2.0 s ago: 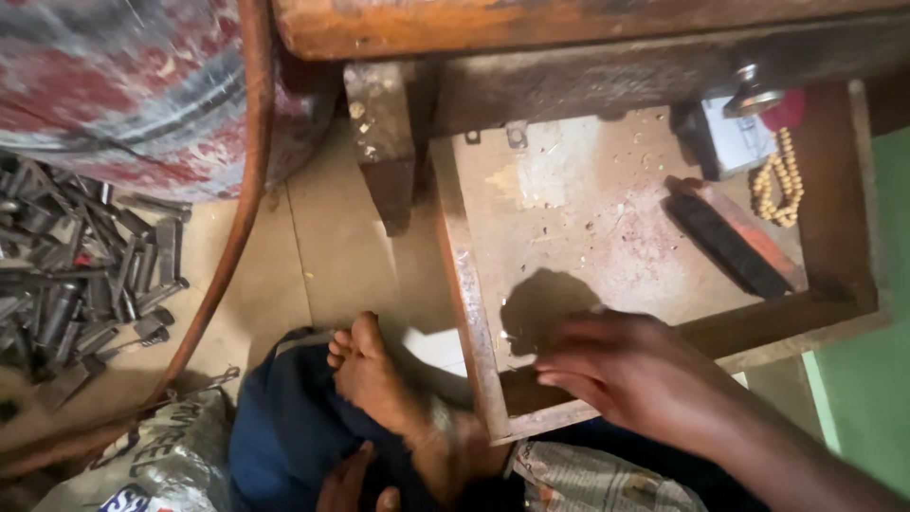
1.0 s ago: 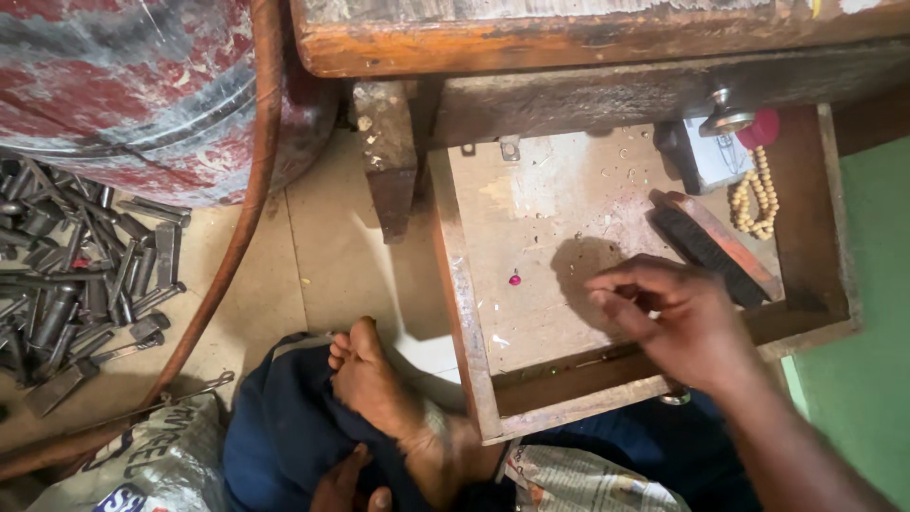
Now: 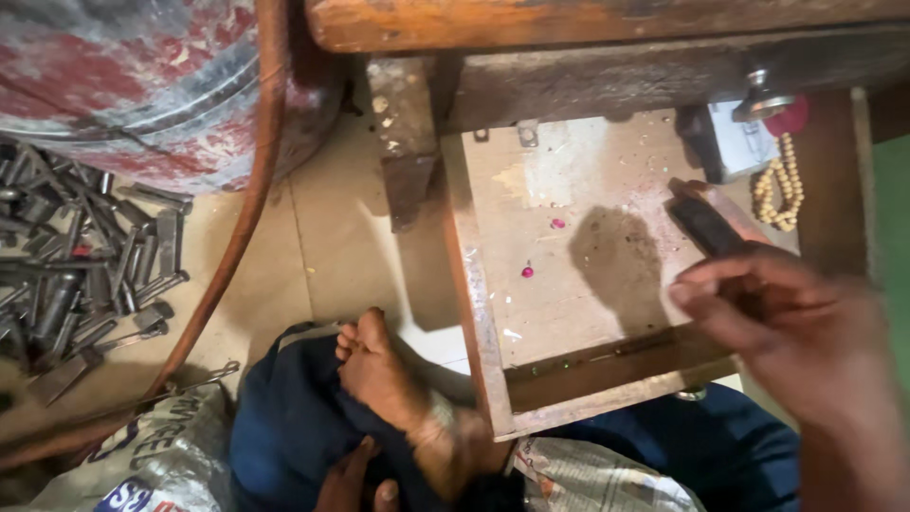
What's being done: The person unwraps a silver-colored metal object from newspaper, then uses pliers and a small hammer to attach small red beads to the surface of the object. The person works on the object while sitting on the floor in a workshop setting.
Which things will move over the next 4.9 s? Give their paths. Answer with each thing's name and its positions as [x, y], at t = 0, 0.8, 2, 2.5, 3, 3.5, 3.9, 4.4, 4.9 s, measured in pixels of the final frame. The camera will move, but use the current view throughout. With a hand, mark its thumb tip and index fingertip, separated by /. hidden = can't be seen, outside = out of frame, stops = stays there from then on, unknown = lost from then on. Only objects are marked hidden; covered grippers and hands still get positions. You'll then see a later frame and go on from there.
newspaper sheet: [604, 479] [604, 479] [546, 477] [506, 435] [492, 438] [458, 432] [456, 414] [483, 461] [491, 478]
left hand: [390, 477]/[365, 436] [383, 481]/[361, 446] outside outside outside outside outside outside outside
right hand: [688, 294]/[689, 282] [784, 432]/[765, 393] outside outside outside outside outside outside outside

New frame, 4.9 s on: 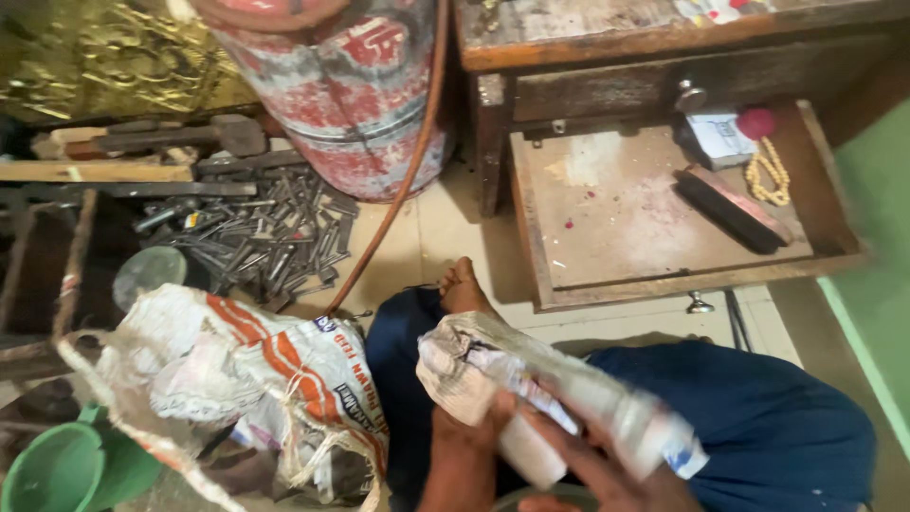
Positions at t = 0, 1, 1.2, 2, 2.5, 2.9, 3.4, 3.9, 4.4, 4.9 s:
newspaper sheet: [547, 394] [595, 397] [608, 367] [562, 315] [571, 300] [540, 305] [490, 313] [525, 356] [564, 343] [628, 360]
left hand: [509, 407]/[495, 370] [523, 419]/[552, 343] [529, 375]/[505, 311] [525, 344]/[454, 298] [536, 341]/[469, 283] [520, 333]/[462, 286] [433, 324]/[429, 284] [434, 368]/[457, 312] [480, 342]/[534, 323] [537, 374]/[535, 322]
right hand: [554, 459]/[567, 366] [622, 284]/[614, 255] [654, 343]/[633, 261] [563, 426]/[568, 408] [566, 426]/[558, 399] [555, 405]/[548, 391] [658, 425]/[652, 404] [616, 390]/[598, 354] [621, 444]/[600, 376] [639, 437]/[648, 346]

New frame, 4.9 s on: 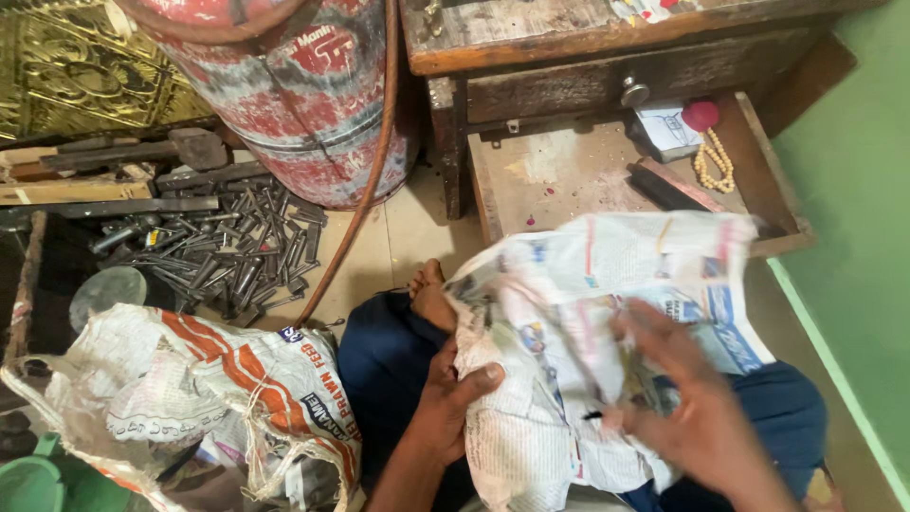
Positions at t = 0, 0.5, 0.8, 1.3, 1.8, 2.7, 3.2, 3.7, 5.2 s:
newspaper sheet: [590, 348] [602, 362] [658, 341] [693, 330] [670, 323] [540, 353] stops
ornate silver crown: hidden hidden [659, 433] [606, 418] [678, 408] [676, 398] [603, 344] [602, 329] [529, 323]
left hand: [497, 368]/[497, 318] [494, 337]/[518, 308] [542, 312]/[565, 301] [600, 370]/[578, 310] [543, 381]/[548, 298] [615, 384]/[600, 297] [599, 356]/[595, 293] [606, 322]/[597, 281] [522, 310]/[517, 274]
right hand: [597, 420]/[600, 332] [599, 506]/[609, 399] [613, 442]/[650, 365] [626, 445]/[649, 388] [699, 432]/[713, 397] [688, 410]/[635, 392] [652, 426]/[627, 373] [597, 406]/[630, 328] [625, 403]/[631, 339]

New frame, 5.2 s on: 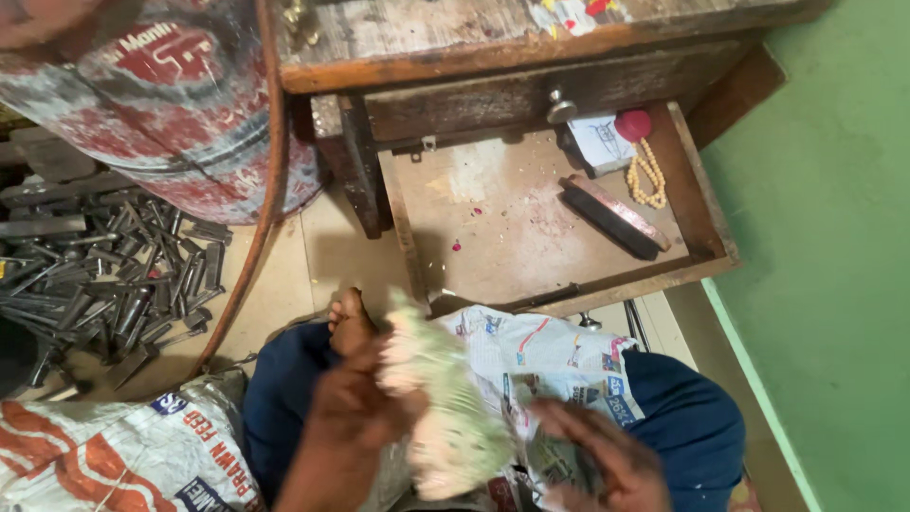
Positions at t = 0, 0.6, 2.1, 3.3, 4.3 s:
newspaper sheet: [533, 377] [541, 373] [599, 347] stops
ornate silver crown: [441, 405] [450, 390] [446, 374] [506, 474] [503, 491]
blue-handled pliers: hidden hidden hidden [662, 509] [621, 443]
left hand: [430, 396]/[429, 339] [430, 383]/[423, 321] [458, 370]/[447, 310] [505, 444]/[512, 417] [517, 483]/[523, 446]
right hand: [553, 475]/[559, 399] [494, 422]/[490, 383] outside outside/[642, 463] outside/[591, 441]

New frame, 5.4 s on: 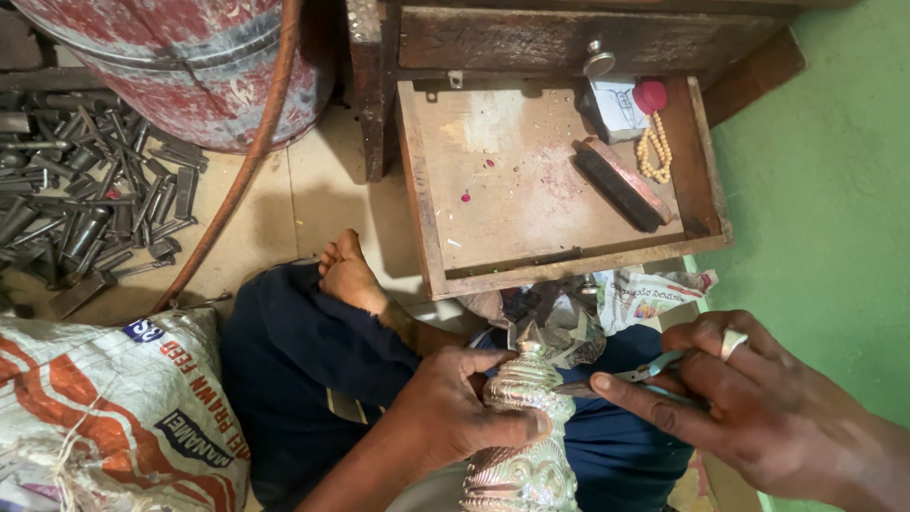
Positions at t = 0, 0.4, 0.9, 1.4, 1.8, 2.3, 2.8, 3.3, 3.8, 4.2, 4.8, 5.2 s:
ornate silver crown: [523, 431] [516, 432] [517, 440] [523, 442] [527, 440] [510, 438] [502, 433] [510, 376] [518, 374] [519, 381] [504, 377] [502, 373]
blue-handled pliers: [637, 378] [756, 313] [641, 390] [642, 397] [637, 384] [720, 321] [778, 278] [632, 464] [610, 467] [605, 461] [644, 462] [606, 488]
left hand: [535, 425]/[539, 391] [526, 415]/[522, 398] [533, 431]/[522, 408] [548, 444]/[512, 384] [550, 440]/[523, 391] [525, 426]/[517, 394] [503, 418]/[508, 384] [527, 405]/[483, 303] [532, 417]/[502, 322] [529, 420]/[509, 321] [513, 380]/[492, 307] [499, 375]/[466, 299]
right hand: [688, 408]/[612, 386] [747, 367]/[696, 305] [691, 447]/[615, 385] [662, 477]/[610, 396] [695, 409]/[611, 386] [716, 268]/[645, 211] [756, 307]/[757, 241] [655, 497]/[619, 437] [633, 502]/[609, 445] [637, 499]/[601, 441] [665, 498]/[639, 440] outside/[604, 460]

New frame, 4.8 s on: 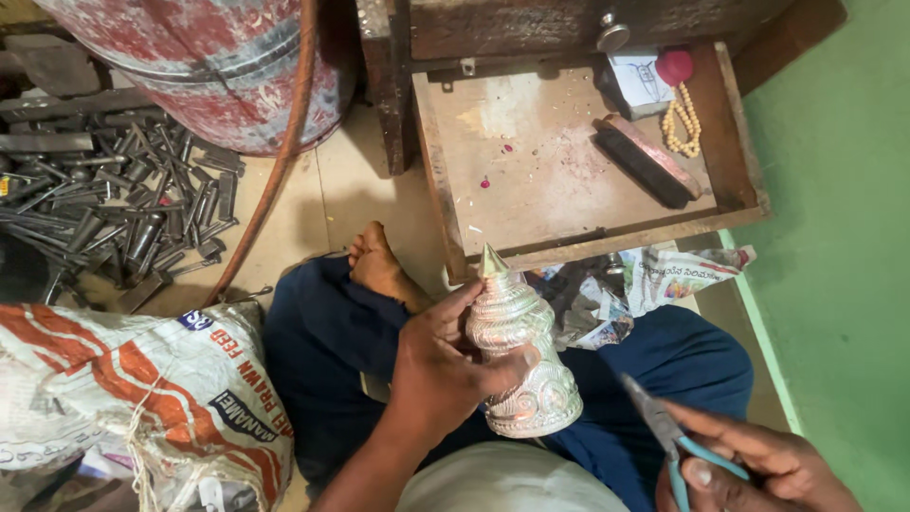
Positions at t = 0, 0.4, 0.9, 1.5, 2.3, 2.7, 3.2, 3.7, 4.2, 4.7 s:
ornate silver crown: [520, 353] [521, 350] [517, 335] [522, 347] [525, 356] [528, 349] [540, 332] [548, 288] [525, 286] [522, 270]
blue-handled pliers: [674, 441] [635, 466] [649, 420] [634, 360] [657, 368] hidden hidden hidden hidden hidden
left hand: [529, 355]/[508, 286] [516, 351]/[484, 280] [527, 348]/[478, 271] [561, 369]/[486, 281] [521, 347]/[511, 288] [521, 343]/[510, 283] [533, 333]/[512, 266] [546, 283]/[522, 225] [535, 343]/[513, 201] [537, 334]/[525, 205]
right hand: [697, 476]/[669, 419] [663, 495]/[633, 439] [650, 462]/[647, 398] [577, 410]/[591, 378] [642, 411]/[637, 377] [580, 447]/[568, 410] [606, 418]/[607, 365] [593, 335]/[601, 299] [567, 321]/[574, 294] [561, 322]/[570, 277]

